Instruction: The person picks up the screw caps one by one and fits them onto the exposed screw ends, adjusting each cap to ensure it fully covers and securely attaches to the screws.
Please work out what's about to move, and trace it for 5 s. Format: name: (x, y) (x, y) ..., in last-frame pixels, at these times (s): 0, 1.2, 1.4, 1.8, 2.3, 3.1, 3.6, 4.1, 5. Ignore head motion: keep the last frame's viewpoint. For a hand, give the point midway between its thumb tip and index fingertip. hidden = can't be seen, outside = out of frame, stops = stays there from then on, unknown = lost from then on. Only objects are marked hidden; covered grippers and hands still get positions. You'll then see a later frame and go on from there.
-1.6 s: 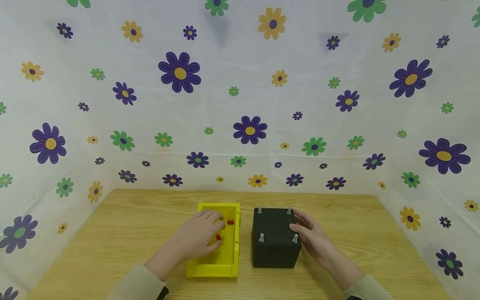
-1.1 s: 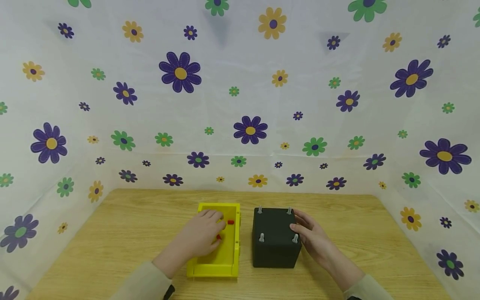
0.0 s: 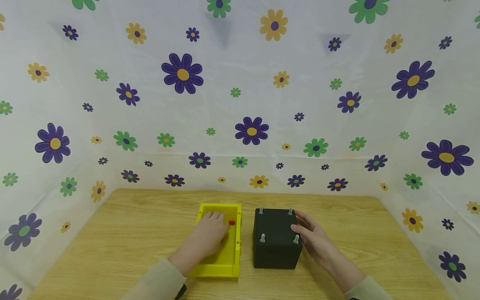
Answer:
left hand: (219, 226) (216, 228) (217, 227) (218, 226) (218, 225) (223, 221) (224, 219) (225, 215) (233, 209)

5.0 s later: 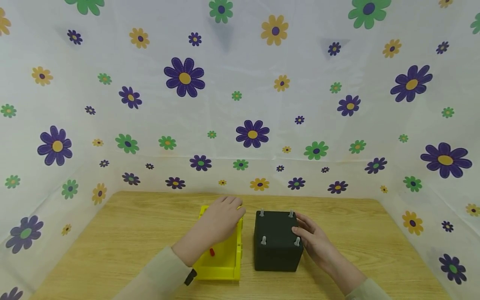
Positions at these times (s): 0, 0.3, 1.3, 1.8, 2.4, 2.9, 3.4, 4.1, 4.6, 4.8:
left hand: (234, 211) (236, 209) (239, 204) (242, 203) (247, 203) (248, 203) (252, 203) stops

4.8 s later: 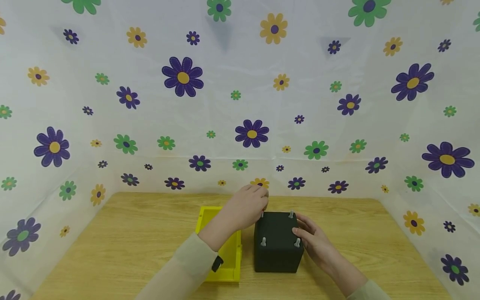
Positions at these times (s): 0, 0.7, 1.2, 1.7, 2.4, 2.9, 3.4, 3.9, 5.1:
left hand: (255, 204) (256, 208) (253, 206) (253, 207) (253, 207) (248, 207) (241, 210) (239, 213) (225, 220)

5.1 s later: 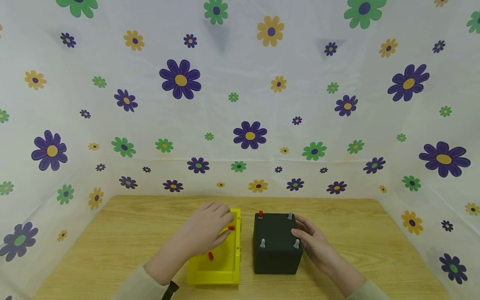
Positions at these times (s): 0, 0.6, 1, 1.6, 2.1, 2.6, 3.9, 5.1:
left hand: (224, 222) (219, 226) (216, 229) (214, 234) (211, 238) (209, 241) stops

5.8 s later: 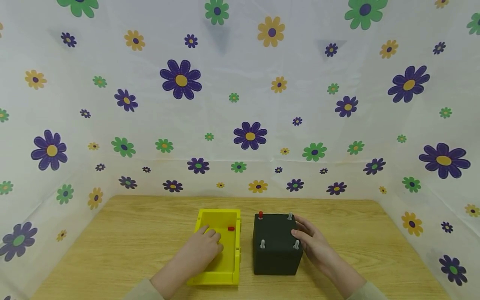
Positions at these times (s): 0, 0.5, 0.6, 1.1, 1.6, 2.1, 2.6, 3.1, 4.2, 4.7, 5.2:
small red screw cap: hidden hidden hidden hidden hidden hidden (217, 248) (218, 247) (224, 244) (227, 242) hidden
left hand: (209, 245) (210, 245) (210, 245) (211, 244) (212, 243) (213, 240) (214, 237) (215, 237) (221, 233) (223, 231) (226, 231)

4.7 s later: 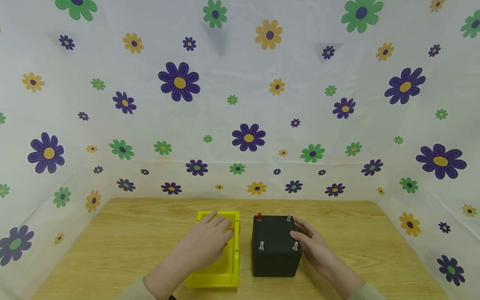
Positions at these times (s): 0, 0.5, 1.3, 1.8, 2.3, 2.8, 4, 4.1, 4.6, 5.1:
small red screw cap: (226, 244) hidden hidden (242, 245) (246, 244) hidden (258, 245) (258, 245) hidden hidden
left hand: (222, 233) (224, 233) (232, 234) (236, 235) (240, 234) (243, 233) (251, 233) stops

